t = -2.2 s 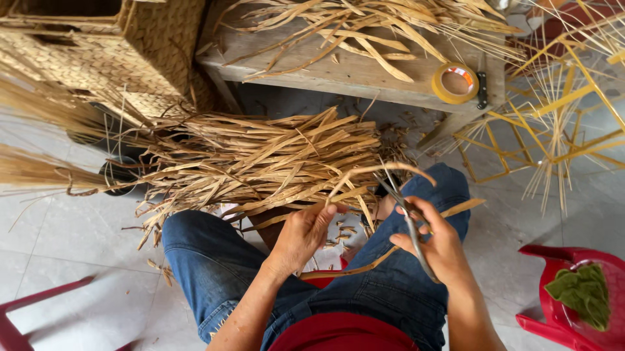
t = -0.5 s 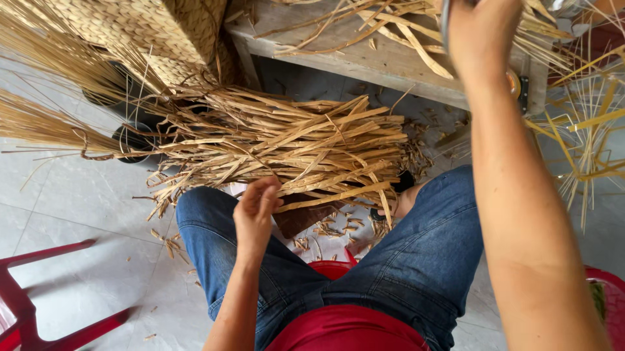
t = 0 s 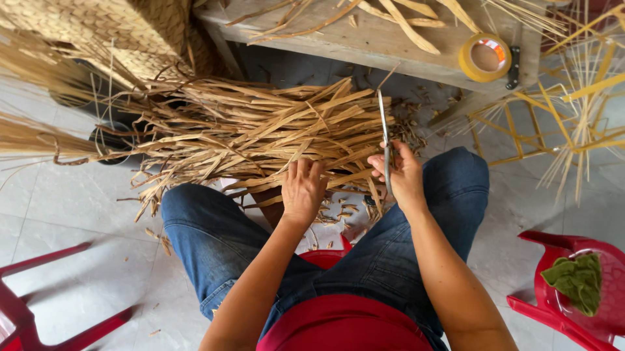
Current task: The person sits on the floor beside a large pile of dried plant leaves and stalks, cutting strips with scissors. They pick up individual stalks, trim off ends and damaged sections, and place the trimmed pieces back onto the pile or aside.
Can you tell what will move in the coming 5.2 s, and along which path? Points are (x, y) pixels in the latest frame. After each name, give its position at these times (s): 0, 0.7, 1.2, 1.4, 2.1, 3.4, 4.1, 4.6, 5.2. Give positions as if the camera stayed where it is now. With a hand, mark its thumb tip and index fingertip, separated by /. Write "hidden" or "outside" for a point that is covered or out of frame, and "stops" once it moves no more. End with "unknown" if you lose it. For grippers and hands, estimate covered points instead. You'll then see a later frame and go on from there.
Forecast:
metal scissors: (387, 148) (439, 156) (398, 178) (356, 199) (356, 202) outside outside (380, 171) (565, 191)
dried plant stalk: (298, 185) (330, 181) (325, 188) (325, 188) (334, 188) (323, 100) (325, 115) (365, 162) (432, 198)
left hand: (325, 176)/(322, 163) (339, 185)/(336, 169) (345, 191)/(341, 175) (331, 184)/(334, 170) (342, 187)/(339, 172) (334, 91)/(328, 89) (339, 106)/(334, 106) (373, 149)/(361, 138) (317, 192)/(327, 173)
right hand: (373, 156)/(380, 141) (401, 169)/(421, 145) (360, 213)/(382, 162) (336, 232)/(354, 180) (333, 229)/(354, 178) outside outside (352, 198)/(363, 175) (547, 188)/(547, 180)

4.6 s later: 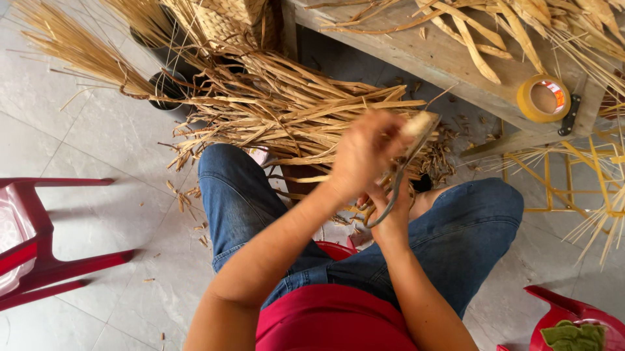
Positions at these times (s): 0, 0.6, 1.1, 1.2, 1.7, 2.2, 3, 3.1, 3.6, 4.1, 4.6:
metal scissors: (404, 164) (567, 219) (586, 267) (508, 222) (442, 220) (371, 247) (444, 58) outside (415, 180) (406, 199) (403, 69)
dried plant stalk: (391, 156) (443, 205) (418, 236) (409, 248) (374, 275) (339, 229) (504, 9) outside (409, 16) stops
left hand: (407, 137)/(399, 125) (343, 168)/(355, 157) (362, 189)/(370, 184) (365, 199)/(373, 190) (373, 214)/(375, 207) (274, 135)/(293, 133) (316, 195)/(316, 178) (322, 205)/(326, 179) (330, 192)/(328, 188) (330, 198)/(332, 168) (333, 195)/(339, 185)
right hand: (373, 182)/(387, 165) (551, 213)/(553, 207) (575, 248)/(605, 239) (488, 243)/(511, 212) (423, 236)/(434, 206) (365, 257)/(364, 237) outside outside (397, 185)/(404, 175) (390, 203)/(395, 193) (385, 88)/(406, 69)

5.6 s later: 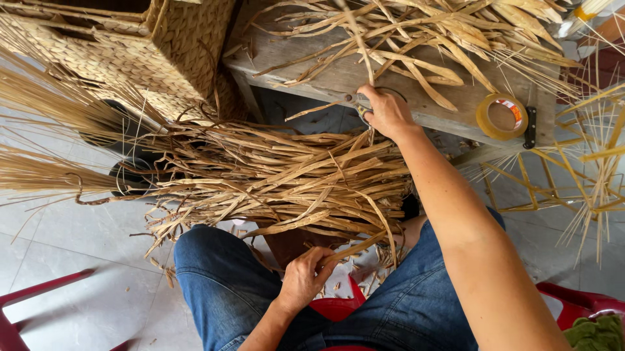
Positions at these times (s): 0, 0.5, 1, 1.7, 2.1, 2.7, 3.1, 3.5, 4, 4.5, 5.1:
metal scissors: (355, 100) (446, 20) (454, 228) (424, 290) (400, 314) (405, 312) (407, 315) (413, 318) (532, 322) outside (526, 296)
dried plant stalk: (327, 259) (289, 240) (374, 288) (382, 337) outside outside outside outside (435, 350) outside outside
left hand: (334, 262)/(329, 254) (283, 256)/(288, 253) (355, 288)/(358, 288) (374, 306)/(376, 283) (379, 305)/(379, 299) (395, 313)/(394, 305) (398, 313)/(397, 310) (403, 320)/(401, 320) outside (314, 271)/(327, 259) (348, 317)/(364, 319)
right hand: (357, 107)/(351, 81) (431, 42)/(446, 15) (411, 251)/(418, 223) (392, 311)/(416, 257) outside/(397, 290) (383, 339)/(397, 299) (385, 341)/(396, 304) (389, 337)/(397, 306) (482, 328)/(488, 305) outside (498, 312)/(515, 280)

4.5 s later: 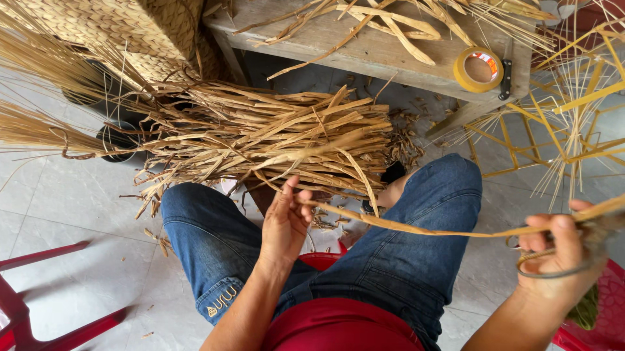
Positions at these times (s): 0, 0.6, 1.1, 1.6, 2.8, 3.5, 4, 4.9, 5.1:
metal scissors: (591, 234) (479, 199) (387, 219) (418, 210) outside (371, 140) (402, 151) (351, 222) (351, 211)
dried plant stalk: (430, 231) (371, 276) (362, 265) (364, 263) hidden hidden hidden hidden hidden
thick dried plant stalk: (298, 156) (298, 156) (298, 156) (298, 156) (278, 125) (296, 137) (330, 198) (313, 215) (314, 220)
left hand: (288, 188)/(301, 179) (318, 224)/(334, 230) (318, 237)/(322, 226) (324, 233)/(327, 224) (287, 175)/(281, 165) (295, 166)/(287, 162) (325, 223)/(314, 210) (314, 189)/(312, 180) (320, 193)/(321, 185)
right hand: (557, 221)/(573, 206) (454, 216)/(471, 188) (380, 244)/(380, 212) (414, 220)/(408, 208) outside (354, 139)/(362, 130) (376, 165)/(385, 152) (335, 243)/(346, 208) (334, 240)/(350, 199)

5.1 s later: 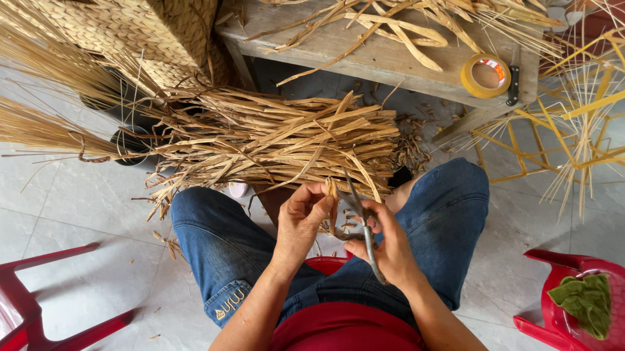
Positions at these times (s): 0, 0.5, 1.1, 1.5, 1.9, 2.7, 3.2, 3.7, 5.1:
metal scissors: (361, 216) (360, 220) (385, 220) (427, 207) (581, 251) (435, 241) (433, 220) (421, 228) (405, 15)
thick dried plant stalk: (334, 226) (348, 229) (358, 234) (379, 245) (450, 265) (343, 291) (343, 294) (356, 277) hidden
left hand: (331, 199)/(332, 191) (346, 205)/(345, 202) (363, 208)/(361, 205) (377, 234)/(380, 231) (348, 222)/(372, 221) (347, 241)/(351, 242) (353, 248)/(347, 253) (329, 218)/(340, 219) (285, 178)/(283, 170)
right hand: (344, 246)/(360, 205) (343, 248)/(359, 209) (366, 237)/(376, 218) (400, 227)/(406, 211) (585, 237)/(570, 225) (413, 243)/(402, 217) (416, 238)/(409, 208) (417, 234)/(411, 219) (388, 19)/(394, 11)

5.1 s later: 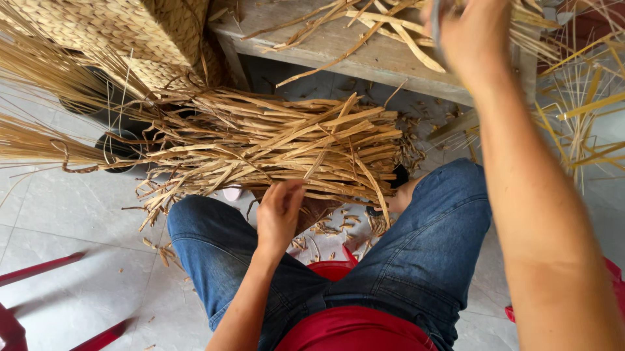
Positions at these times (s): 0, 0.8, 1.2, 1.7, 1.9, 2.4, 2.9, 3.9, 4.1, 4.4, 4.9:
metal scissors: (436, 24) (426, 169) (440, 174) (393, 193) (378, 201) (377, 209) (410, 191) (390, 210) (390, 212) (400, 220) (420, 218)
thin dried plant stalk: hidden (344, 161) (363, 216) (372, 220) (369, 228) (373, 226) (359, 232) (373, 236) (378, 236) (386, 243) (390, 250)
left hand: (301, 191)/(298, 182) (340, 161)/(333, 156) (359, 219)/(348, 214) (371, 195)/(366, 180) (381, 194)/(372, 181) (375, 198)/(373, 191) (362, 193)/(369, 184) (367, 198)/(372, 195) (375, 199)/(378, 199) (391, 207)/(393, 210) (402, 218)/(401, 216)
right hand: (418, 28)/(424, 19) (406, 176)/(410, 168) (421, 181)/(422, 169) (374, 206)/(378, 195) (363, 219)/(365, 199) (364, 230)/(362, 206) (387, 204)/(390, 187) (376, 236)/(389, 199) (376, 241)/(391, 206) (386, 245)/(395, 218) (395, 244)/(400, 229)

